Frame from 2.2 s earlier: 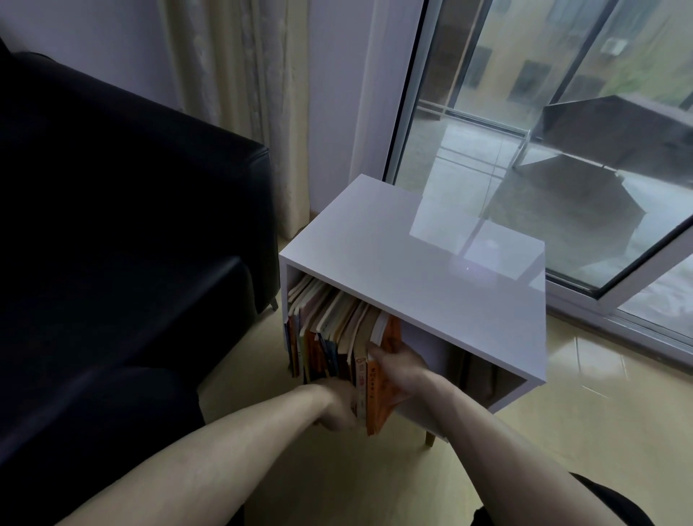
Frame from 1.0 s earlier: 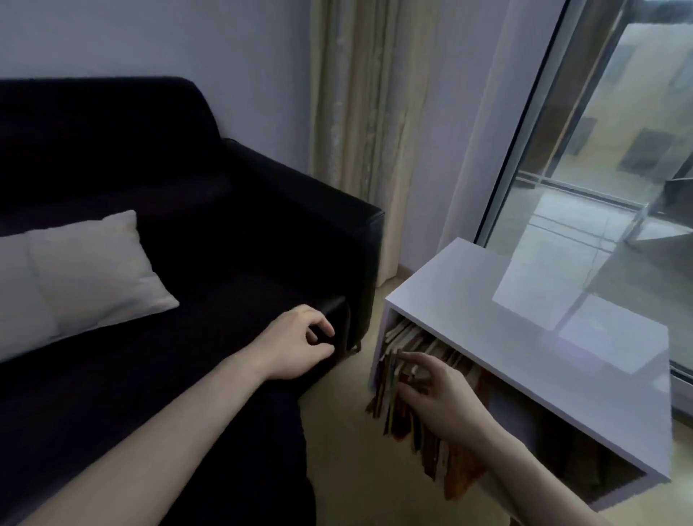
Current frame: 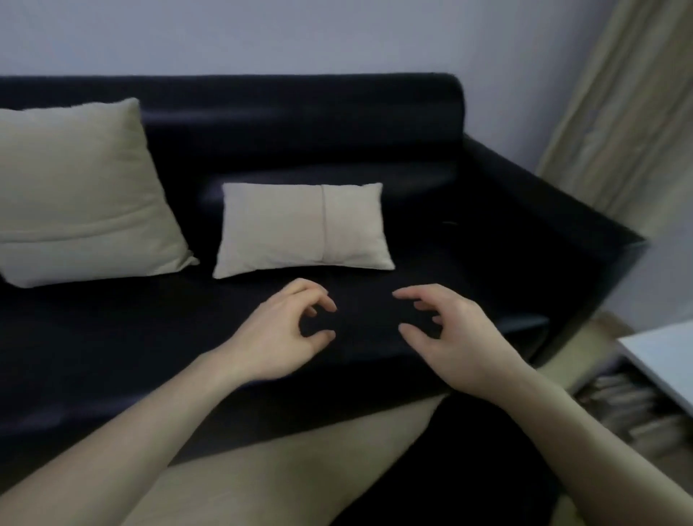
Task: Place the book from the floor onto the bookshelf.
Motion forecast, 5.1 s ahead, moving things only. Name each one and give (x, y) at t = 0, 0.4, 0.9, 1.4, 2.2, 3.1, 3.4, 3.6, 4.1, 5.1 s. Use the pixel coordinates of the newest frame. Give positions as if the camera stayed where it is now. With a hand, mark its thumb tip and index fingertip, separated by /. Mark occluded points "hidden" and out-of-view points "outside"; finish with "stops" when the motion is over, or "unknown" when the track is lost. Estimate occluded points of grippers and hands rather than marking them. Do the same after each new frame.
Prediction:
left hand: (335, 334)/(337, 313) (592, 388)/(593, 359) (575, 432)/(585, 418) (613, 498)/(629, 488) (631, 498)/(643, 488) outside/(666, 525) outside outside outside outside
right hand: (402, 327)/(395, 292) (638, 432)/(618, 390) (619, 473)/(607, 452) outside outside outside outside outside outside outside

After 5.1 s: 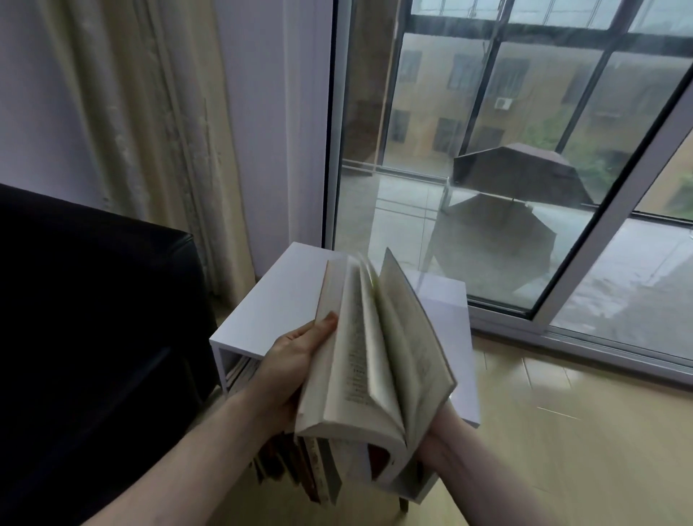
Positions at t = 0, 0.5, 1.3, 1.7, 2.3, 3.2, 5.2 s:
orange book: (374, 363) (382, 365) (371, 341) (373, 345) (363, 349) (338, 375) (345, 426)
left hand: (335, 316)/(351, 328) (323, 309)/(340, 318) (330, 310)/(343, 314) (312, 301)/(329, 303) (302, 299)/(315, 305) (280, 323)/(284, 315) (321, 424)/(305, 413)
right hand: (389, 351)/(377, 375) (405, 357)/(390, 367) (455, 321)/(412, 313) (461, 325)/(424, 318) (450, 332)/(414, 330) (389, 397)/(367, 362) (332, 479)/(335, 460)

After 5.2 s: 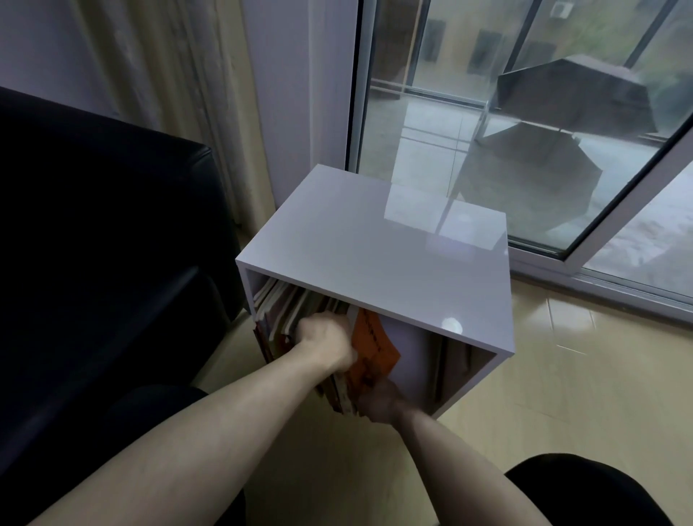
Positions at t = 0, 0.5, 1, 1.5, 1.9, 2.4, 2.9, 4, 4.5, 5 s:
left hand: (348, 345)/(332, 335) (332, 343)/(335, 328) (358, 340)/(347, 328) (341, 355)/(329, 321) (351, 361)/(350, 313) (331, 365)/(352, 333) (323, 377)/(349, 339) (294, 376)/(311, 324) (249, 362)/(262, 330) (247, 377)/(252, 353)
right hand: (355, 395)/(358, 379) (350, 391)/(354, 376) (349, 407)/(366, 397) (359, 399)/(380, 374) (363, 389)/(379, 366) (347, 395)/(379, 356) (340, 384)/(368, 366) (348, 413)/(351, 407) (295, 354)/(288, 332) (296, 363)/(287, 359)

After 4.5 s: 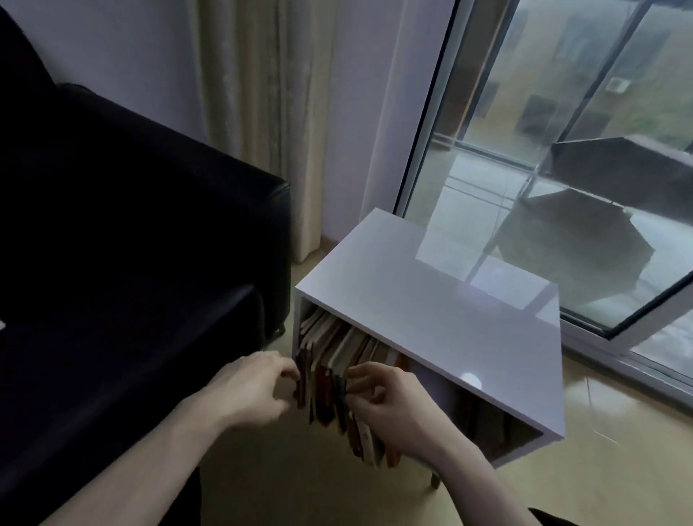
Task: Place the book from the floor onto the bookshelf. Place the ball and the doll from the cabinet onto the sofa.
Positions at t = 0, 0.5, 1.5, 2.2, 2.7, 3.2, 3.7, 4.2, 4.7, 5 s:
left hand: (298, 391)/(313, 361) (286, 404)/(292, 380) outside outside outside outside/(250, 516) outside/(270, 499) outside/(292, 510) outside unknown
right hand: (347, 394)/(341, 370) (339, 401)/(329, 394) outside outside outside outside outside outside unknown

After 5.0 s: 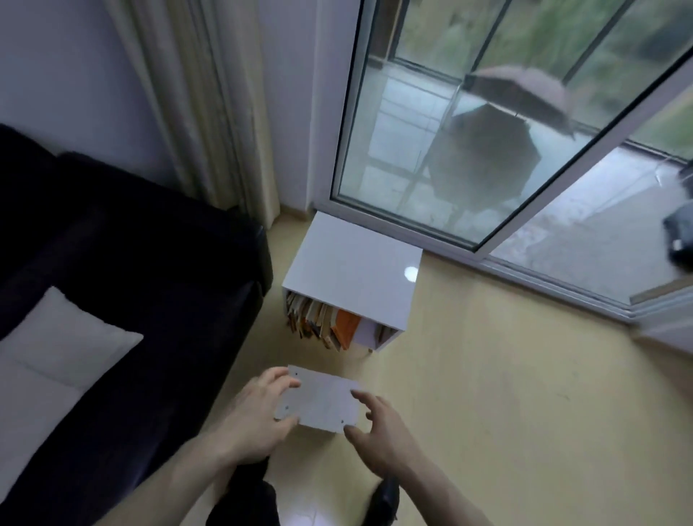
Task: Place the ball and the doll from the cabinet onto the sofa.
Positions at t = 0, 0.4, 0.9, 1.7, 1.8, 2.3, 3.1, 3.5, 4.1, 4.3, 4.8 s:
left hand: (302, 409)/(303, 372) (330, 342)/(341, 306) (674, 497)/outside outside outside outside outside outside outside outside outside
right hand: (345, 423)/(352, 386) (392, 418)/(405, 371) outside outside outside outside outside outside outside outside outside

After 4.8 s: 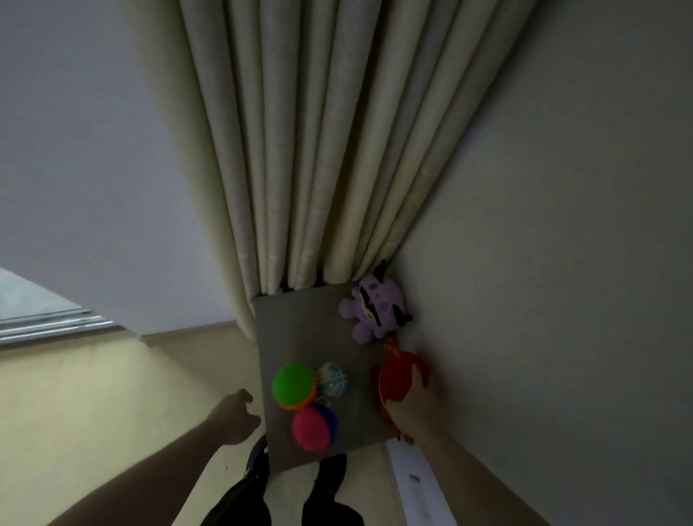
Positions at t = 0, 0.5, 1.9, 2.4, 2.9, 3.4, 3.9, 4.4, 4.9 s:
red plush doll: (400, 385) (391, 384) (371, 398) (170, 497) outside hidden hidden hidden hidden
glass dish of colorful balls: (311, 402) (311, 402) (264, 448) outside outside hidden hidden hidden hidden
left hand: (256, 421)/(246, 401) (276, 430)/(263, 418) (228, 525)/(228, 505) outside unknown
right hand: (379, 384)/(406, 359) (370, 398)/(400, 356) (372, 441)/(395, 381) outside/(108, 517) outside unknown

